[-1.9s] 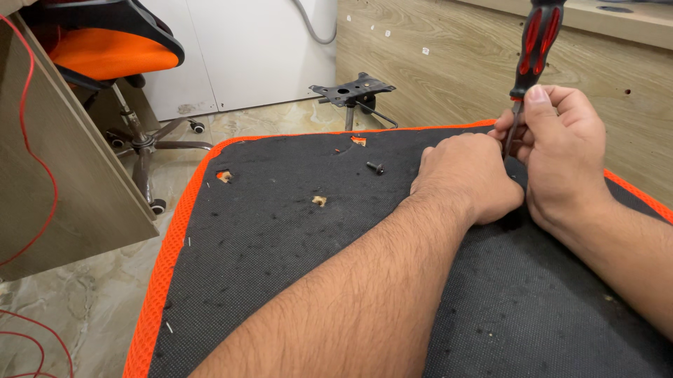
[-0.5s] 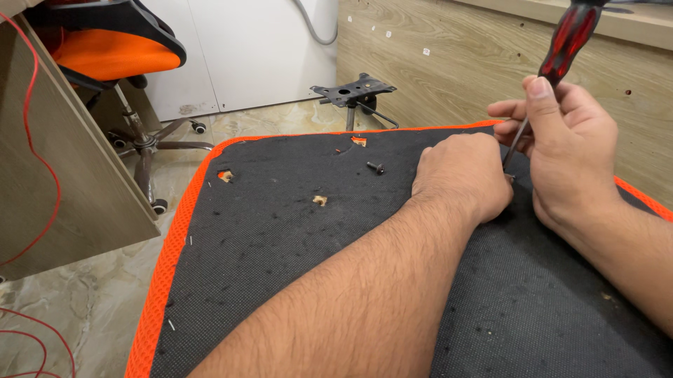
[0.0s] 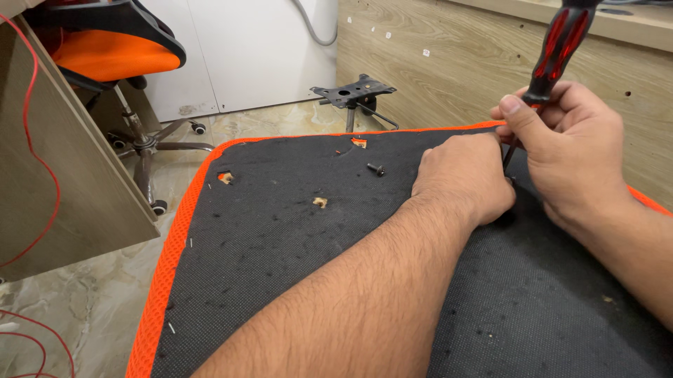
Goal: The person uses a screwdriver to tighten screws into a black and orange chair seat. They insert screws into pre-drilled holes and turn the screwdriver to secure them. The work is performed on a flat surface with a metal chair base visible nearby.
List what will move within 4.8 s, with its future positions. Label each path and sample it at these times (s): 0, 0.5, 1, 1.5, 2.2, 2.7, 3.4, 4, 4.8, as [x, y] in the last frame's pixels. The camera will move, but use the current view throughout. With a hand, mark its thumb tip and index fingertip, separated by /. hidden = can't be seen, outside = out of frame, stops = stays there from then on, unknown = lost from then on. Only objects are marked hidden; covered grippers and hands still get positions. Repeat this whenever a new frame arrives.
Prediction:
red and black screwdriver: [545, 76] [537, 75] [543, 82] [548, 79] [546, 82] [545, 84] [559, 80] [560, 82] [568, 79]
left hand: [500, 187]/[489, 165] [508, 181]/[499, 166] [513, 180]/[502, 169] [517, 172]/[509, 162] [518, 172]/[509, 162] [494, 187]/[503, 167] [497, 184]/[508, 171] [498, 189]/[508, 170] [495, 184]/[502, 157]
right hand: [511, 102]/[517, 96] [526, 114]/[523, 84] [518, 129]/[519, 109] [522, 130]/[518, 105] [527, 135]/[522, 110] [528, 127]/[527, 100] [526, 129]/[530, 101] [532, 132]/[526, 96] [530, 124]/[546, 89]

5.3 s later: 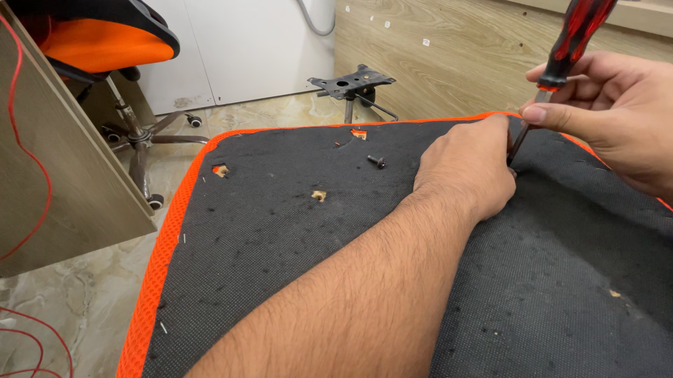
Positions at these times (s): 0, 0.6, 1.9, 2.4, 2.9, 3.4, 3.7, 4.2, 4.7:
red and black screwdriver: [558, 65] [556, 65] [554, 66] [568, 68] [561, 67] [559, 68] [577, 71] [541, 66] [563, 67]
left hand: [509, 177]/[496, 152] [502, 183]/[505, 158] [495, 181]/[503, 157] [496, 181]/[505, 154] stops
right hand: [537, 110]/[539, 78] [538, 112]/[534, 75] [532, 121]/[527, 87] [528, 123]/[535, 113] [527, 119]/[531, 98] [522, 119]/[521, 121] [532, 116]/[522, 105] [523, 121]/[518, 116] [526, 119]/[527, 113]

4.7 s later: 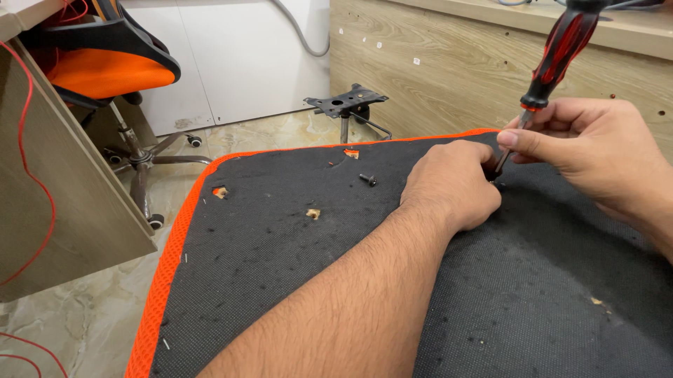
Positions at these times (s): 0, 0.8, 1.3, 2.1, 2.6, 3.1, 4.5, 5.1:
left hand: [484, 191]/[496, 172] [512, 167]/[501, 167] [510, 176]/[497, 175] [514, 171]/[505, 163] [509, 174]/[503, 172] [505, 180]/[500, 173] [489, 184]/[486, 167] [492, 189]/[482, 170]

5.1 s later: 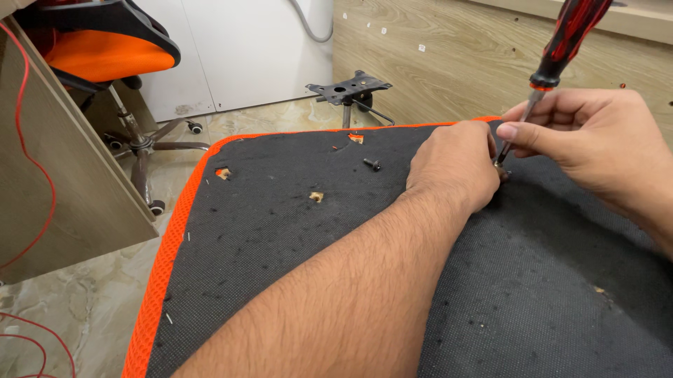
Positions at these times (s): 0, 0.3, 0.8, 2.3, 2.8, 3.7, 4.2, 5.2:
red and black screwdriver: [550, 67] [551, 65] [554, 65] [572, 63] [572, 63] [578, 64] [623, 42] [546, 101]
silver screw: [497, 165] [499, 165] [499, 162] [501, 163] [499, 165] [502, 160] [502, 143] [444, 153]
left hand: [499, 177]/[489, 158] [498, 175]/[493, 157] [497, 173]/[488, 156] [507, 176]/[493, 161] [507, 176]/[494, 160] [506, 171]/[497, 149] [509, 154]/[502, 142] [401, 116]/[405, 104]
right hand: [511, 130]/[509, 120] [512, 127]/[506, 115] [513, 128]/[512, 119] [520, 126]/[514, 109] [517, 127]/[515, 116] [531, 113]/[524, 102] [574, 85]/[597, 49] [543, 103]/[528, 116]

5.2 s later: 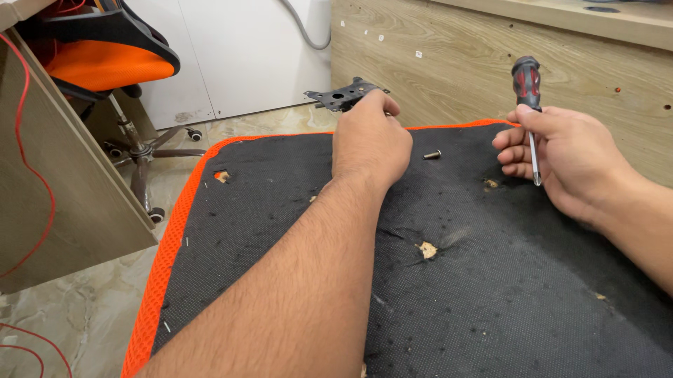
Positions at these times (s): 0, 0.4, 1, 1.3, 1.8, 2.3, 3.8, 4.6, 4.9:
red and black screwdriver: [529, 103] [509, 108] [502, 116] [534, 104] [507, 118] [526, 139] [467, 127] [481, 124] [494, 131]
left hand: [389, 120]/[393, 108] [429, 164]/[438, 153] [430, 167]/[437, 158] [419, 167]/[424, 151] [411, 156]/[388, 133] [373, 154]/[365, 156] [318, 178]/[325, 169] [347, 180]/[339, 172] [346, 173]/[345, 165]
right hand: [526, 105]/[513, 118] [511, 115]/[494, 130] [501, 123]/[489, 135] [528, 119]/[516, 131] [500, 135]/[492, 152] [531, 157]/[545, 166] [468, 144]/[484, 147] [482, 141]/[493, 141] [496, 147]/[506, 148]

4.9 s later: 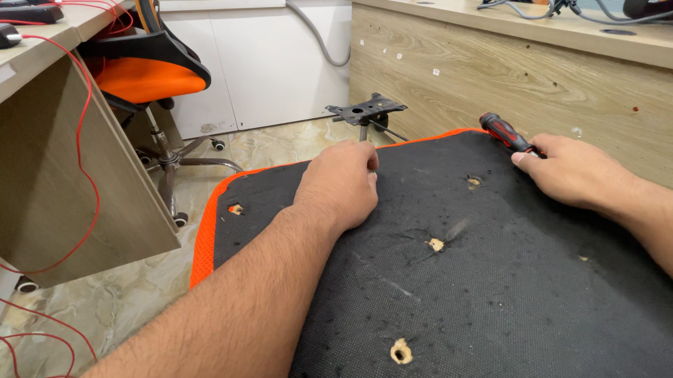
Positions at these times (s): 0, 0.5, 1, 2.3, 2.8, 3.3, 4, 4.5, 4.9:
red and black screwdriver: [516, 143] [515, 134] [465, 158] [479, 137] [530, 129] [585, 158] [565, 159] [519, 148] [468, 141]
black and orange chair seat: [431, 264] [432, 263] [430, 266] [430, 266] [428, 260] [432, 262] [430, 259] [428, 252] [421, 246]
left hand: [372, 178]/[371, 171] [336, 136]/[346, 134] [370, 166]/[335, 170] [347, 143]/[330, 156] [354, 146]/[336, 165] [313, 161]/[305, 159] [343, 173]/[296, 171] [315, 179]/[280, 181] [288, 189]/[260, 189]
right hand: [518, 158]/[528, 159] [513, 151]/[519, 149] [470, 173]/[461, 177] [483, 152]/[473, 157] [524, 149]/[523, 151] [566, 204]/[599, 170] [554, 200]/[586, 180] [513, 185]/[524, 157] [466, 172]/[476, 145]

